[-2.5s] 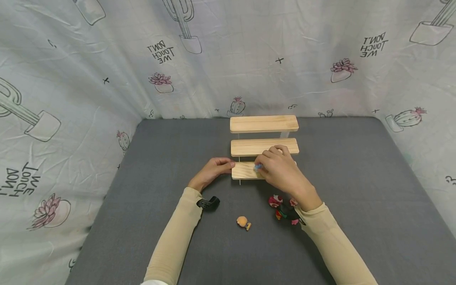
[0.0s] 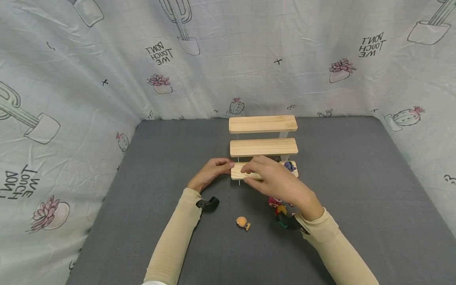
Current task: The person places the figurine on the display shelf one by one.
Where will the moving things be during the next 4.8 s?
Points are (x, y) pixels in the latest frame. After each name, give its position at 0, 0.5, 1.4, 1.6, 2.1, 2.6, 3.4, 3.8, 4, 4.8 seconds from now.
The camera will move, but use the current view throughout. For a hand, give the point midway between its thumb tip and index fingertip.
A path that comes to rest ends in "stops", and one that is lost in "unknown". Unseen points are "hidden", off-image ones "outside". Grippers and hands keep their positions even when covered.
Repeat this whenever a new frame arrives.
small orange figurine: (243, 222) (243, 222) (241, 222) (240, 222) (240, 222) (241, 219) (242, 209) (242, 201) (242, 197) (244, 186)
right hand: (242, 179) (234, 194) (233, 220) (234, 223) (236, 225) (240, 222) (238, 213) (239, 205) (238, 202) (240, 191)

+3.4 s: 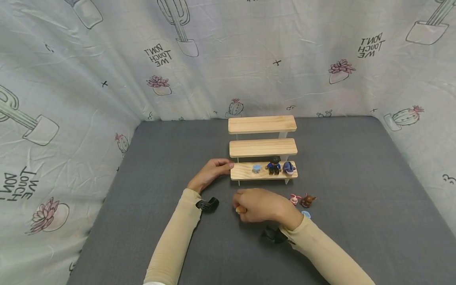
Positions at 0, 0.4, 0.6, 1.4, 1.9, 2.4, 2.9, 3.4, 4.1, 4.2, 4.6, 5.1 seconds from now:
small orange figurine: (241, 210) (241, 201) (241, 197) (243, 187) (243, 183) (244, 177) (242, 167) (242, 168) (241, 170) stops
right hand: (237, 214) (238, 206) (237, 202) (239, 192) (237, 187) (240, 179) (239, 168) (239, 169) (237, 171) stops

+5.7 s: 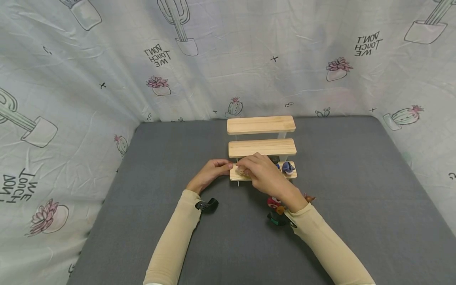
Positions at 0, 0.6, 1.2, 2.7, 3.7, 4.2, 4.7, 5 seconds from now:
right hand: (238, 170) (238, 166) (252, 164) (291, 195) (291, 202) (290, 202) (289, 200) (288, 198)

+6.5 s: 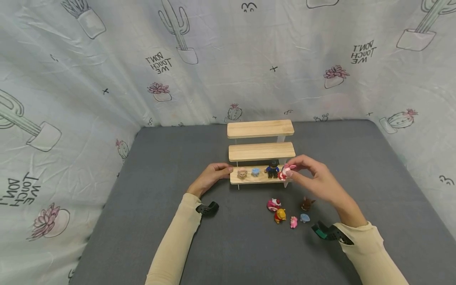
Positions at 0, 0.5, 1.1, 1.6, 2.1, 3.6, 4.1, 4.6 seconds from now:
pink Piglet figurine: (286, 172) (285, 165) (286, 145) (291, 136) (291, 133) (287, 143) stops
right hand: (286, 172) (287, 163) (287, 142) (291, 132) (291, 130) (285, 140) stops

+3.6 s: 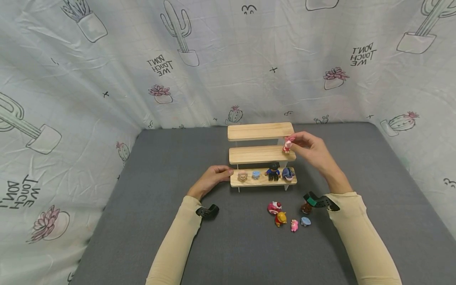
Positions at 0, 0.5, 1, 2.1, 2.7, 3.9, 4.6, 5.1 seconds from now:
right hand: (286, 142) (286, 144) (286, 143) (311, 146) (313, 168) (309, 198) (307, 207) (306, 207)

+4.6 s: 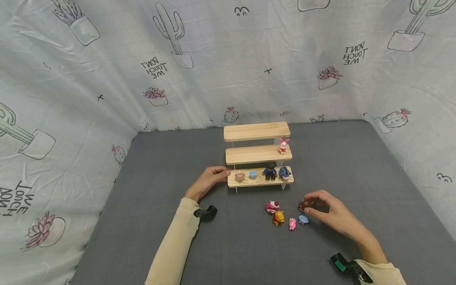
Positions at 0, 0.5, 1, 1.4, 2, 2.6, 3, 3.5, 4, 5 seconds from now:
brown animal figurine: (304, 205) (304, 206) (303, 205) (302, 204) (304, 196) (300, 186) (296, 176) (291, 167) (285, 155) (281, 140)
right hand: (303, 206) (303, 205) (302, 204) (304, 203) (307, 197) (304, 186) (299, 175) (294, 165) (288, 153) (285, 136)

